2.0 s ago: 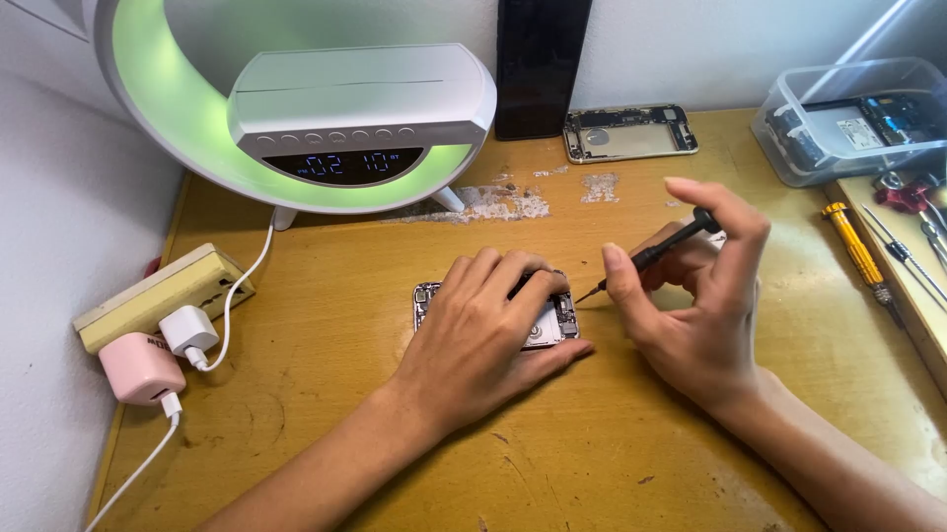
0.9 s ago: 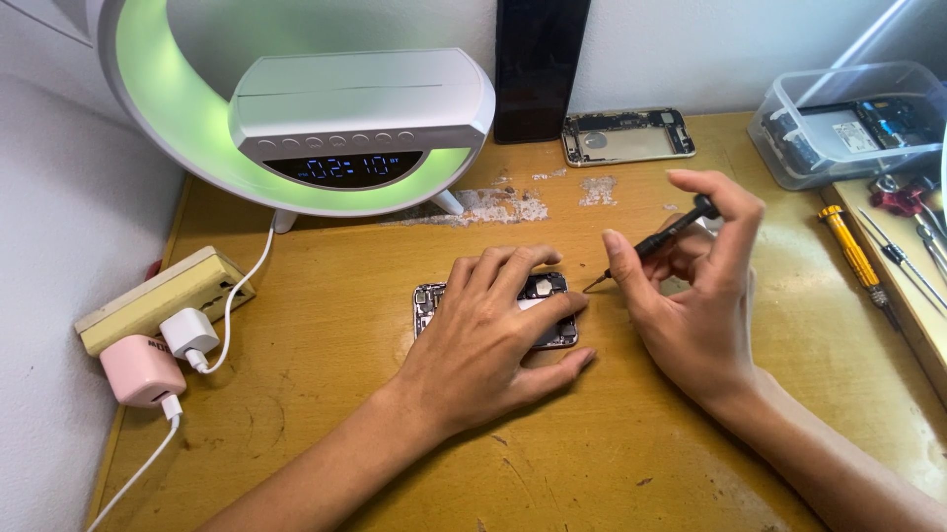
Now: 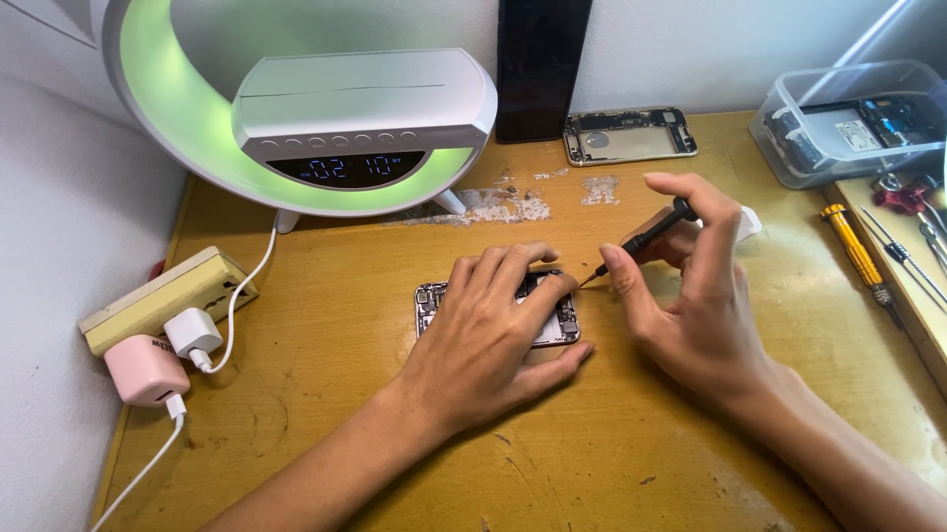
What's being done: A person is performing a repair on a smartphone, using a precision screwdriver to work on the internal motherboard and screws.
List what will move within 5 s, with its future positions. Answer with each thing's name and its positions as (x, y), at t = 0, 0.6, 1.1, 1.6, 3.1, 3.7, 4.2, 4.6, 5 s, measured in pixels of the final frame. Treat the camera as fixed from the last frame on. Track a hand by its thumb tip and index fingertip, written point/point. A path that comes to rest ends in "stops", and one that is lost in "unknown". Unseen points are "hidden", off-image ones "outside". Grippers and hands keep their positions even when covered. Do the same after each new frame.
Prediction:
black precision screwdriver: (633, 247) (641, 245) (652, 259) (643, 260) (640, 246) (668, 227) (628, 260) (626, 258) (615, 262)
left hand: (588, 349)/(565, 289) (588, 350)/(569, 304) (584, 342)/(559, 284) (587, 352)/(571, 273) (581, 349)/(559, 259) (578, 346)/(558, 257) (582, 341)/(565, 266) (584, 344)/(557, 275) (581, 344)/(552, 290)
right hand: (608, 252)/(656, 188) (617, 251)/(664, 188) (623, 246)/(662, 189) (613, 244)/(650, 190) (617, 230)/(647, 174) (647, 200)/(699, 157) (594, 267)/(655, 207) (593, 266)/(652, 206) (573, 271)/(636, 209)

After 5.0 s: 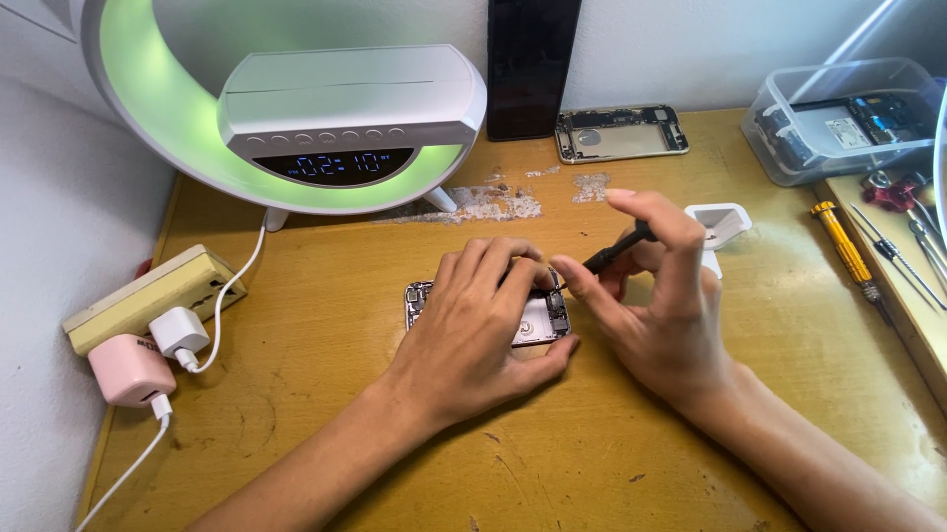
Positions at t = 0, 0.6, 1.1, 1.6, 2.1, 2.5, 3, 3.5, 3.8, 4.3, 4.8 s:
black precision screwdriver: (604, 259) (590, 267) (593, 267) (594, 267) (595, 267) (596, 267) (598, 267) (610, 266) (628, 253) (616, 267) (611, 269)
left hand: (571, 341)/(542, 287) (571, 341)/(544, 292) (572, 339)/(547, 295) (575, 339)/(548, 296) (580, 343)/(547, 296) (580, 339)/(546, 296) (578, 338)/(544, 296) (577, 343)/(545, 292) (571, 321)/(546, 292) (545, 289)/(541, 287) (543, 285)/(544, 285)
right hand: (562, 268)/(624, 206) (565, 270)/(596, 222) (579, 271)/(597, 218) (569, 268)/(596, 219) (564, 275)/(609, 218) (582, 281)/(607, 218) (573, 281)/(615, 224) (586, 270)/(639, 219) (598, 255)/(663, 192) (589, 268)/(640, 207) (580, 273)/(631, 217)

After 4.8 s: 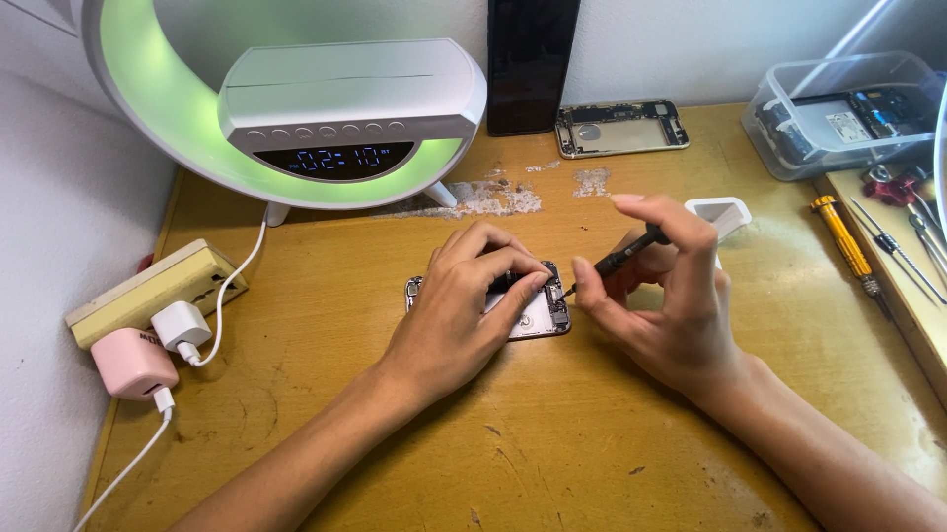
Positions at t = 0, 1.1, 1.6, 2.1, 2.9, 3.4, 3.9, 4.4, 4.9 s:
right hand: (581, 266)/(631, 211) (568, 275)/(603, 227) (583, 262)/(646, 200) (579, 263)/(637, 199) (584, 266)/(637, 213) (581, 280)/(600, 220) (587, 263)/(646, 200) (583, 265)/(636, 201) (584, 268)/(626, 211)

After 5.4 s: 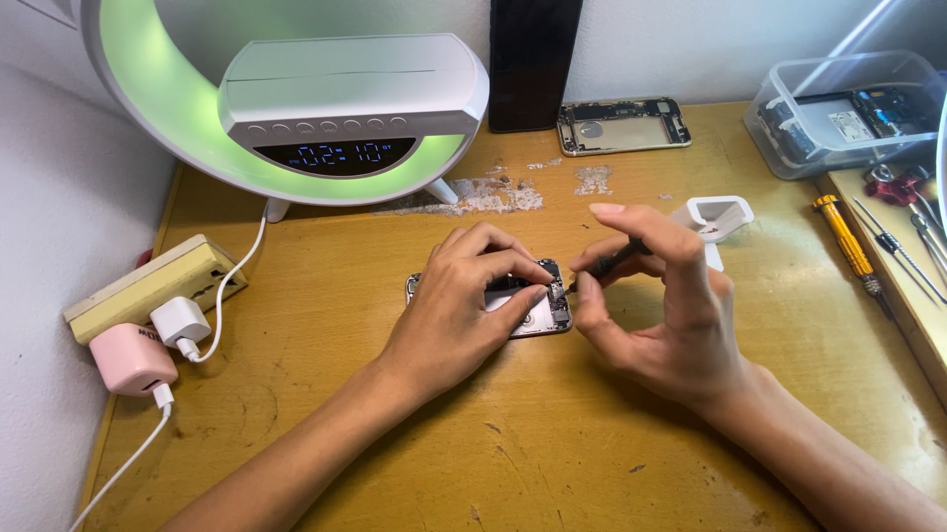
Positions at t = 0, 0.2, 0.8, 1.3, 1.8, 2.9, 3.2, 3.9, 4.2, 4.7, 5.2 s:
black precision screwdriver: (602, 267) (610, 261) (624, 252) (625, 252) (751, 173) (743, 173) (739, 175) (745, 170) (744, 171) (740, 173) (688, 218)
left hand: (543, 291)/(550, 283) (545, 291)/(549, 284) (547, 293)/(551, 286) (551, 294)/(551, 288) (574, 302)/(549, 292) (601, 240)/(599, 234) (599, 240)/(599, 233) (585, 234)/(583, 214) (589, 239)/(587, 219) (598, 234)/(593, 225) (581, 207)/(575, 207)
right hand: (589, 274)/(609, 213) (584, 267)/(624, 205) (587, 261)/(649, 196) (586, 264)/(648, 199) (723, 158)/(819, 116) (710, 159)/(800, 113) (705, 161)/(795, 113) (713, 160)/(806, 106) (712, 161)/(805, 107) (704, 162)/(798, 108) (653, 215)/(746, 139)

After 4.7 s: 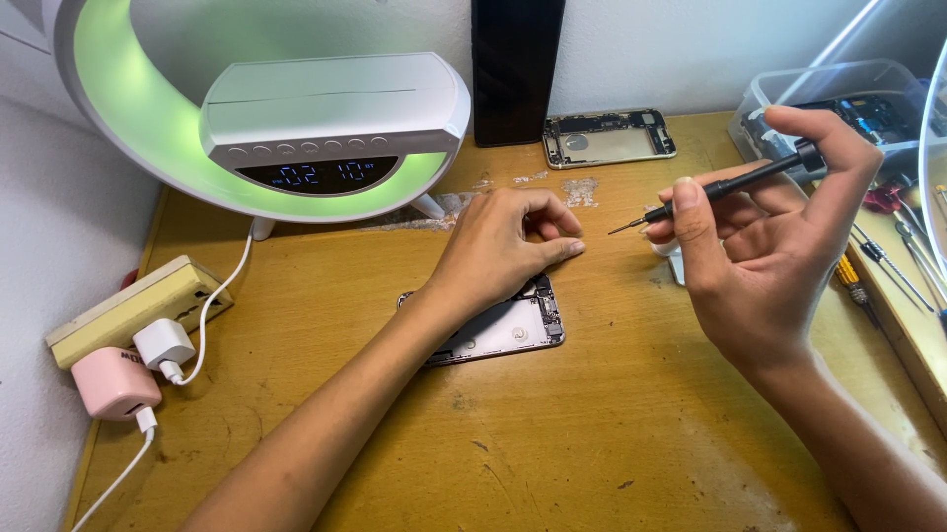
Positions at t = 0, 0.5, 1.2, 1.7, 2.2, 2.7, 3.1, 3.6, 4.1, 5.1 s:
black precision screwdriver: (716, 191) (666, 236) (601, 290) (594, 301) (591, 305) (589, 302) (596, 302) (616, 283) (624, 275) (637, 264)
left hand: (583, 248)/(578, 239) (564, 223)/(559, 222) (574, 348)/(528, 264) (571, 336)/(524, 289) (569, 334)/(523, 294) (574, 334)/(523, 294) (568, 335)/(522, 296) (577, 328)/(524, 302) (580, 329)/(532, 307) (557, 303)/(525, 311)
right hand: (681, 179)/(769, 128) (632, 232)/(720, 157) (576, 294)/(620, 238) (563, 301)/(610, 267) (566, 304)/(606, 265) (580, 309)/(596, 266) (583, 303)/(619, 257) (595, 293)/(636, 232) (607, 283)/(661, 213) (618, 268)/(681, 205)

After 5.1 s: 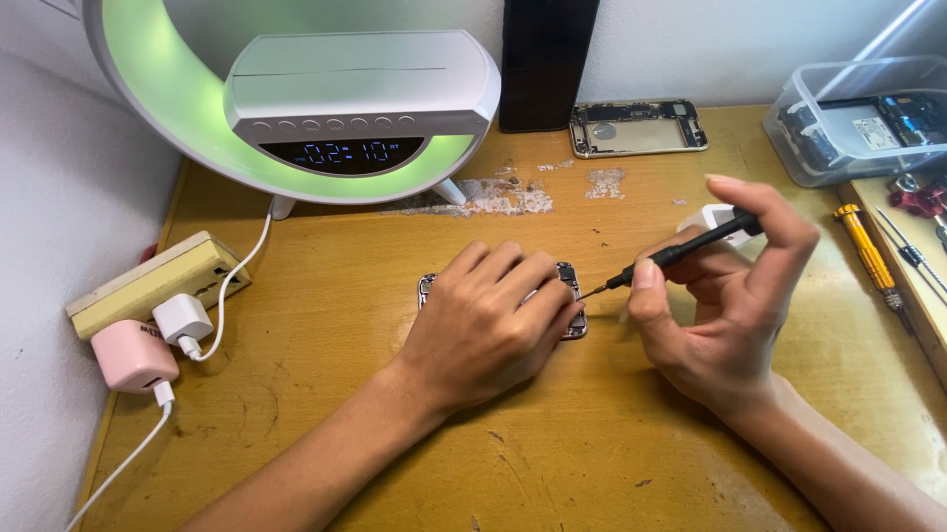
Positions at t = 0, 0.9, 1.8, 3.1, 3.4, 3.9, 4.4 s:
black precision screwdriver: (666, 259) (611, 294) (619, 287) (652, 261) (647, 265) (652, 267) (631, 270)
left hand: (578, 297)/(545, 303) (560, 283)/(531, 290) (560, 284)/(532, 290) (566, 289)/(547, 290) (572, 296)/(546, 293) (564, 285)/(543, 292) (561, 275)/(553, 269)
right hand: (646, 262)/(719, 199) (585, 295)/(619, 251) (599, 296)/(624, 237) (611, 264)/(691, 209) (607, 275)/(683, 216) (614, 268)/(695, 219) (596, 278)/(653, 219)

